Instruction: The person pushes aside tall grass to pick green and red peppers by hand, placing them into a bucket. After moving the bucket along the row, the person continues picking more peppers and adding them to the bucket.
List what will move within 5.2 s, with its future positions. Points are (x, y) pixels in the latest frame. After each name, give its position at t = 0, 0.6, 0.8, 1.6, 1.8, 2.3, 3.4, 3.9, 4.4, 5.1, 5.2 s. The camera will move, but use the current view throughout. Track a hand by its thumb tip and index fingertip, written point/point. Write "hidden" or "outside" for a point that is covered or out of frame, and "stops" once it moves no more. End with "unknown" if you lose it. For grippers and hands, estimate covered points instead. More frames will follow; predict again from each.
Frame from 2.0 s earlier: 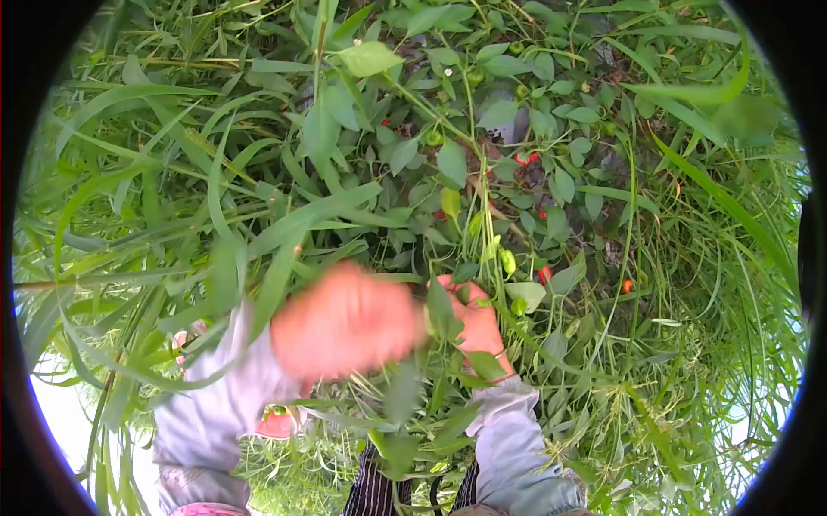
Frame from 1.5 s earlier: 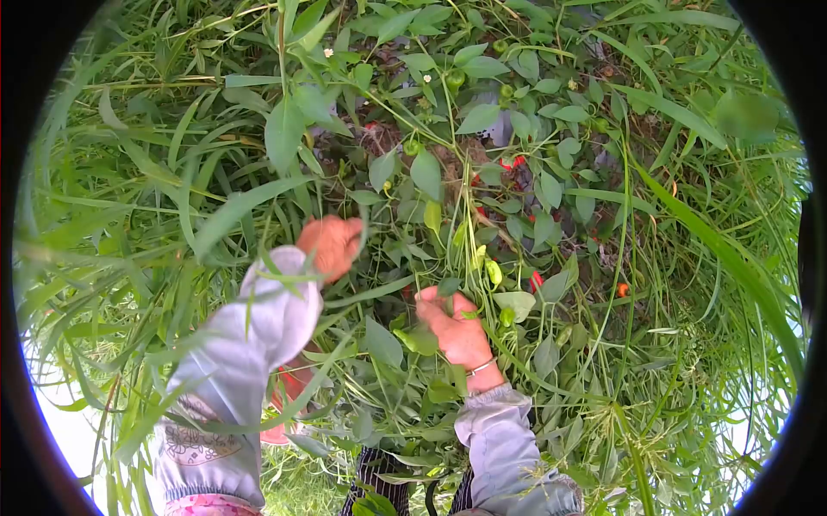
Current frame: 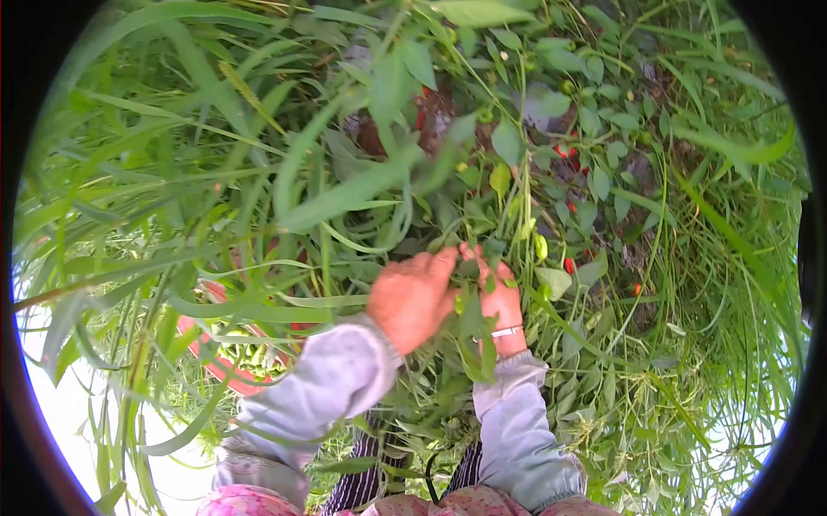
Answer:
leafy pepper plant branch: (476, 294) (461, 366) stops
left hand: (443, 295)/(450, 253) (389, 407)/(378, 400) outside/(303, 510) outside outside outside outside outside outside unknown
right hand: (469, 254)/(465, 247) (454, 253)/(454, 235) (400, 375)/(406, 325) outside outside outside outside outside outside outside outside

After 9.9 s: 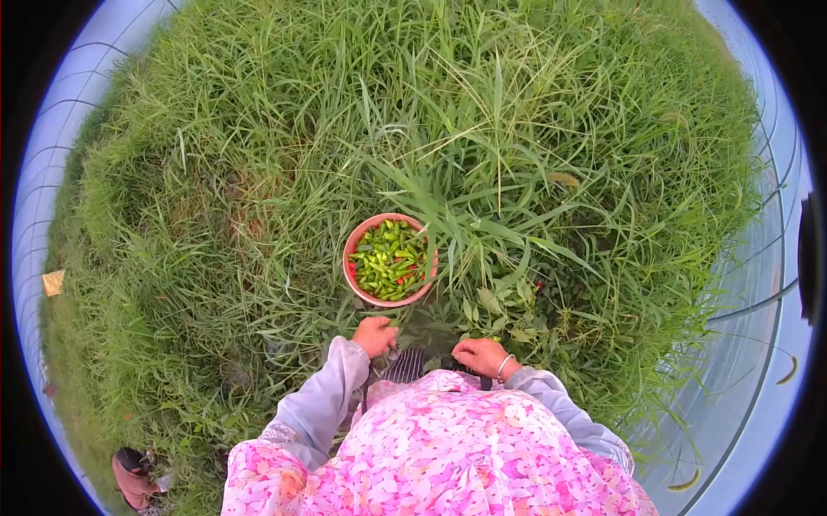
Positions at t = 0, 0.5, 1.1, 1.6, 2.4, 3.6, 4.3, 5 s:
left hand: (398, 330)/(398, 326) (378, 293)/(375, 289) (424, 341)/(422, 338) (544, 315)/(543, 312) (544, 282)/(543, 280) (548, 306)/(548, 304) (521, 319)/(523, 317) (521, 318)/(521, 318)
right hand: (457, 357)/(456, 354) (462, 349)/(460, 346) (480, 346)/(477, 348) (553, 309)/(549, 308) (616, 319)/(624, 307) (599, 359)/(604, 352) (553, 285)/(550, 285) (553, 269)/(549, 269)

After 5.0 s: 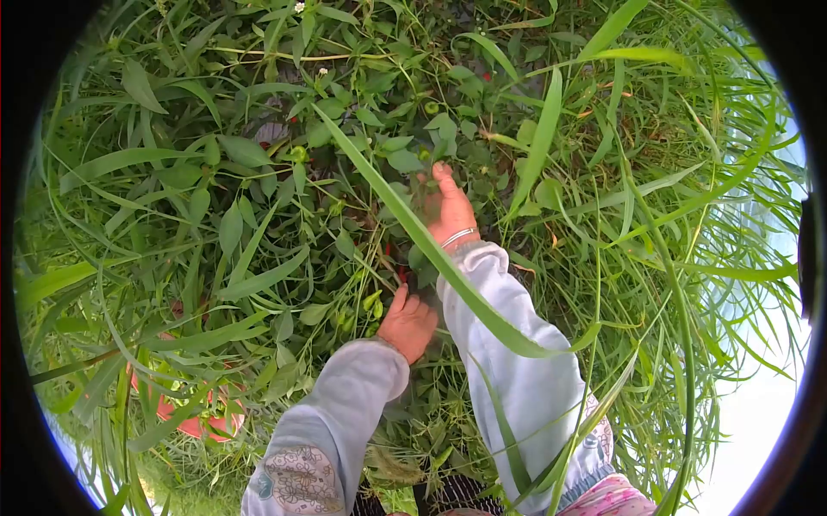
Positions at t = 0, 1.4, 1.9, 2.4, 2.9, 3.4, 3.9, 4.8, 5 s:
handful of green peppers: hidden hidden hidden (218, 448) (265, 297) (299, 341) hidden hidden (290, 307)
leafy pepper plant branch: (355, 310) (344, 300) (350, 274) (357, 317) (359, 316) (355, 328) (318, 284) stops
left hand: (425, 324)/(427, 317) (326, 416)/(318, 388) (276, 345)/(268, 307) (244, 426)/(255, 418) (279, 307)/(279, 302) (316, 343)/(310, 340) (279, 436)/(285, 428) (343, 400)/(330, 393) (312, 278)/(299, 282)
right hand: (437, 169)/(432, 167) (360, 309)/(362, 288) (356, 302)/(359, 285) (364, 304)/(363, 278) (371, 313)/(360, 283) (363, 308)/(361, 289) (362, 298)/(362, 287) (366, 314)/(362, 292) (363, 317)/(360, 290)

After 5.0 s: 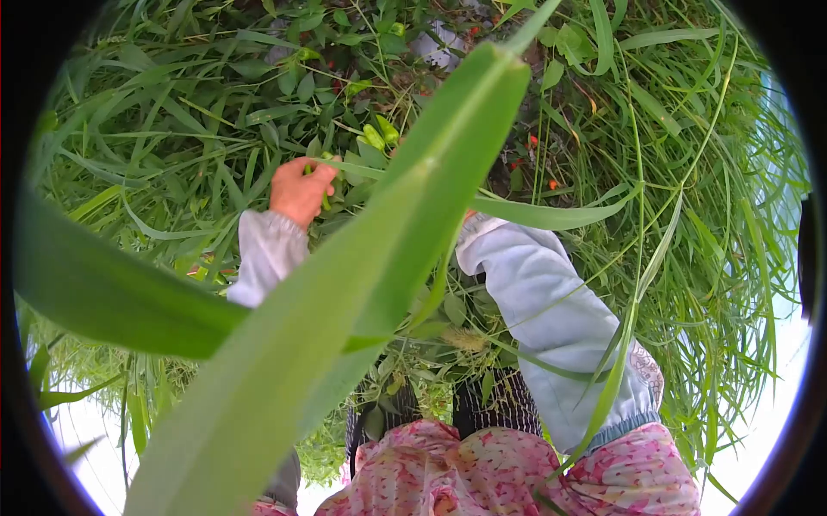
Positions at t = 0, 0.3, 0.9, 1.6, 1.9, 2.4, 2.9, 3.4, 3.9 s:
handful of green peppers: (323, 193) (334, 196) (285, 219) (362, 122) (361, 169) (363, 232) (360, 141) (349, 179) (339, 218)
leafy pepper plant branch: (355, 181) (369, 192) (344, 161) (348, 174) (350, 181) (353, 191) (365, 199) (381, 212) (402, 232)
left hand: (340, 160)/(330, 170) (343, 157)/(339, 174) (312, 213)/(312, 208) (379, 143)/(379, 130) (369, 171)/(375, 151) (375, 238)/(375, 219) (358, 156)/(357, 132) (373, 183)/(371, 164) (345, 235)/(338, 221)
right hand: (401, 194)/(394, 167) (397, 194)/(391, 168) (404, 184)/(394, 167) (406, 190)/(387, 177) (405, 190)/(389, 178) (406, 190)/(385, 173) (409, 196)/(394, 181) (413, 206)/(402, 193) (407, 185)/(396, 169)

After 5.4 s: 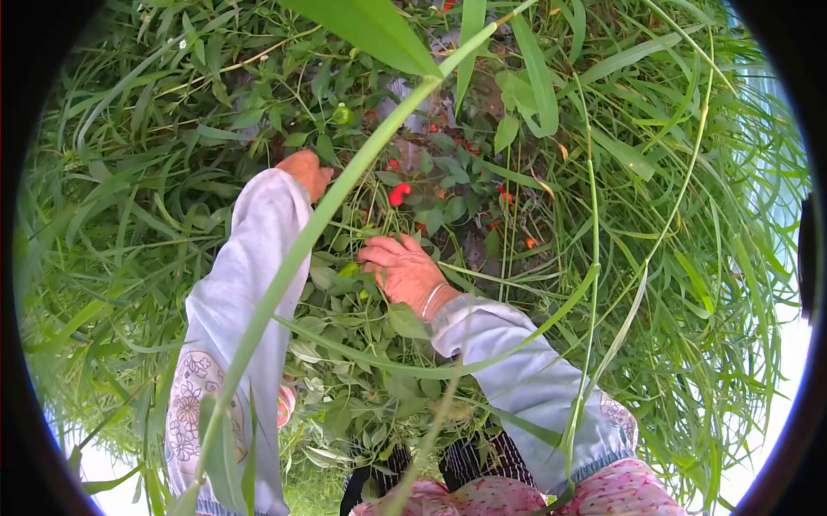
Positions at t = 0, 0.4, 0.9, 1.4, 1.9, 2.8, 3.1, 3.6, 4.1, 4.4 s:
handful of green and red peppers: hidden (329, 186) (288, 224) hidden hidden (420, 190) (445, 185) (424, 179) (415, 198) (414, 196)
leafy pepper plant branch: (355, 284) (353, 281) (358, 285) (357, 289) (353, 276) (382, 334) (384, 338) (423, 300) (439, 279) (439, 279)
left hand: (327, 173)/(317, 174) (326, 183)/(323, 178) (298, 205)/(300, 205) (381, 135)/(388, 123) (342, 109)/(357, 97) (420, 198)/(418, 180) (448, 200)/(436, 182) (437, 186)/(425, 184) (428, 203)/(418, 204) (433, 202)/(423, 205)
right hand: (385, 285)/(366, 269) (378, 275)/(365, 265) (376, 272)/(365, 263) (378, 279)/(364, 266) (377, 273)/(366, 268) (374, 274)/(359, 257) (375, 276)/(358, 256) (389, 274)/(372, 252) (464, 152)/(481, 149) (452, 160)/(456, 153)

